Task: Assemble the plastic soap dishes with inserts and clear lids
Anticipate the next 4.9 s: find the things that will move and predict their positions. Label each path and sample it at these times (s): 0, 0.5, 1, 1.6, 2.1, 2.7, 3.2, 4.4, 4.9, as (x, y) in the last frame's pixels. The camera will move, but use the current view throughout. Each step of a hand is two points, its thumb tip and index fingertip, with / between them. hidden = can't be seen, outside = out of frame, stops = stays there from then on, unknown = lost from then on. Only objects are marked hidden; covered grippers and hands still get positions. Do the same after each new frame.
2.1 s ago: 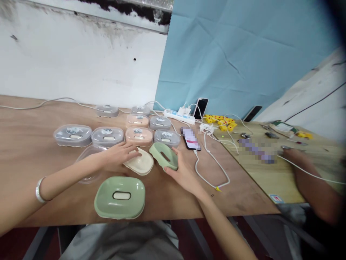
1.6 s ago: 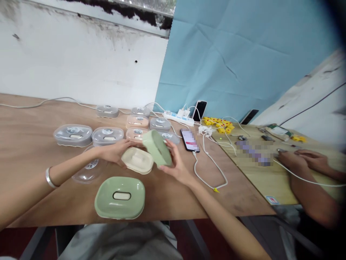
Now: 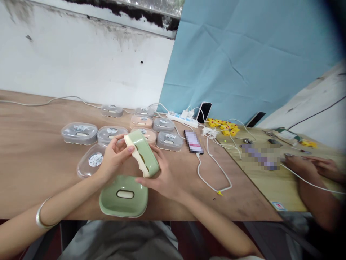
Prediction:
cream soap dish base: (137, 157) (134, 161) (135, 162) (133, 164) (135, 168) (138, 168) (140, 164) (173, 171) (173, 171)
green soap dish insert: (144, 152) (140, 156) (140, 153) (136, 157) (136, 159) (138, 161) (140, 156) (173, 169) (173, 169)
clear lid with sticker: (92, 160) (92, 160) (92, 160) (92, 160) (92, 160) (92, 160) (92, 160) (92, 160) (82, 157)
left hand: (134, 145)/(129, 137) (131, 148)/(130, 141) (130, 150)/(129, 145) (126, 151)/(125, 138) (124, 159)/(127, 148) (125, 158)/(128, 156) unknown
right hand: (136, 180)/(141, 154) (138, 181)/(141, 158) (147, 164)/(143, 157) (146, 176)/(143, 160) (148, 171)/(145, 160) (156, 166)/(146, 157) (148, 168)/(147, 155) (140, 187)/(132, 158) (133, 181)/(137, 144)

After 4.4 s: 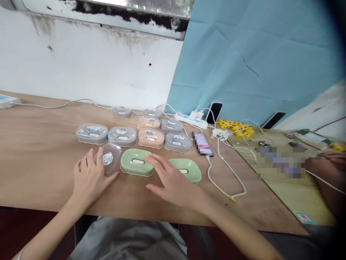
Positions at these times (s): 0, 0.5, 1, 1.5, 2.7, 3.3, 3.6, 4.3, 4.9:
cream soap dish base: (184, 173) (184, 173) (184, 173) (184, 173) (184, 173) (184, 173) (181, 173) (161, 190) (145, 200)
green soap dish insert: (184, 170) (184, 170) (184, 170) (184, 170) (184, 170) (184, 170) (181, 172) (162, 184) (144, 199)
green soap dish with cream base: (137, 162) (137, 162) (136, 164) (139, 177) (140, 169) (144, 157) (142, 155) stops
clear lid with sticker: (101, 159) (95, 156) (106, 160) (126, 168) (140, 165) (144, 154) stops
clear lid with sticker: (108, 160) (108, 160) (108, 160) (108, 160) (108, 160) (108, 160) (108, 160) (103, 160) (141, 191)
left hand: (116, 168)/(102, 146) (105, 164)/(91, 145) unknown
right hand: (149, 187)/(142, 158) (141, 182)/(145, 144) (142, 179)/(150, 143) (146, 188)/(149, 156) (149, 178)/(153, 154) (196, 180)/(204, 152) (189, 188)/(194, 154) (179, 197)/(170, 183) (153, 228)/(167, 167)

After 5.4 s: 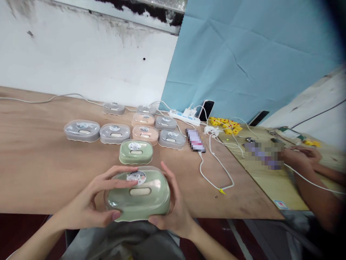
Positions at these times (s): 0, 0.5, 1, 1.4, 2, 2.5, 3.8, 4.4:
cream soap dish base: (139, 197) (140, 198) (139, 199) (141, 200) (148, 193) (170, 171) (124, 105) (118, 116)
green soap dish insert: (138, 196) (139, 197) (138, 198) (140, 199) (148, 193) (171, 170) (124, 103) (117, 115)
green soap dish with cream base: (136, 152) (136, 152) (136, 152) (136, 152) (136, 152) (138, 152) (98, 104) (97, 113)
clear lid with sticker: (136, 149) (136, 149) (136, 149) (136, 149) (136, 149) (138, 149) (98, 102) (96, 111)
clear lid with sticker: (137, 190) (138, 191) (138, 191) (140, 191) (149, 189) (171, 167) (125, 101) (118, 113)
left hand: (122, 212)/(139, 184) (123, 212)/(139, 185) (126, 217)/(140, 187) (127, 217)/(141, 186) (138, 215)/(148, 174) (132, 162)/(137, 140) (96, 112)/(104, 99) (94, 121)/(103, 108)
right hand: (149, 224)/(162, 164) (148, 225)/(162, 164) (148, 228)/(161, 164) (150, 222)/(159, 169) (158, 214)/(164, 185) (178, 183)/(183, 165) (131, 116)/(126, 99) (123, 125)/(117, 111)

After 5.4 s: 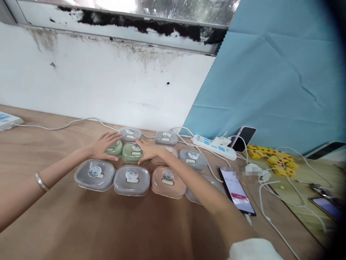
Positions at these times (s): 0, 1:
left hand: (119, 159)/(123, 137) (132, 194)/(143, 164)
right hand: (139, 166)/(133, 144) (177, 196)/(171, 173)

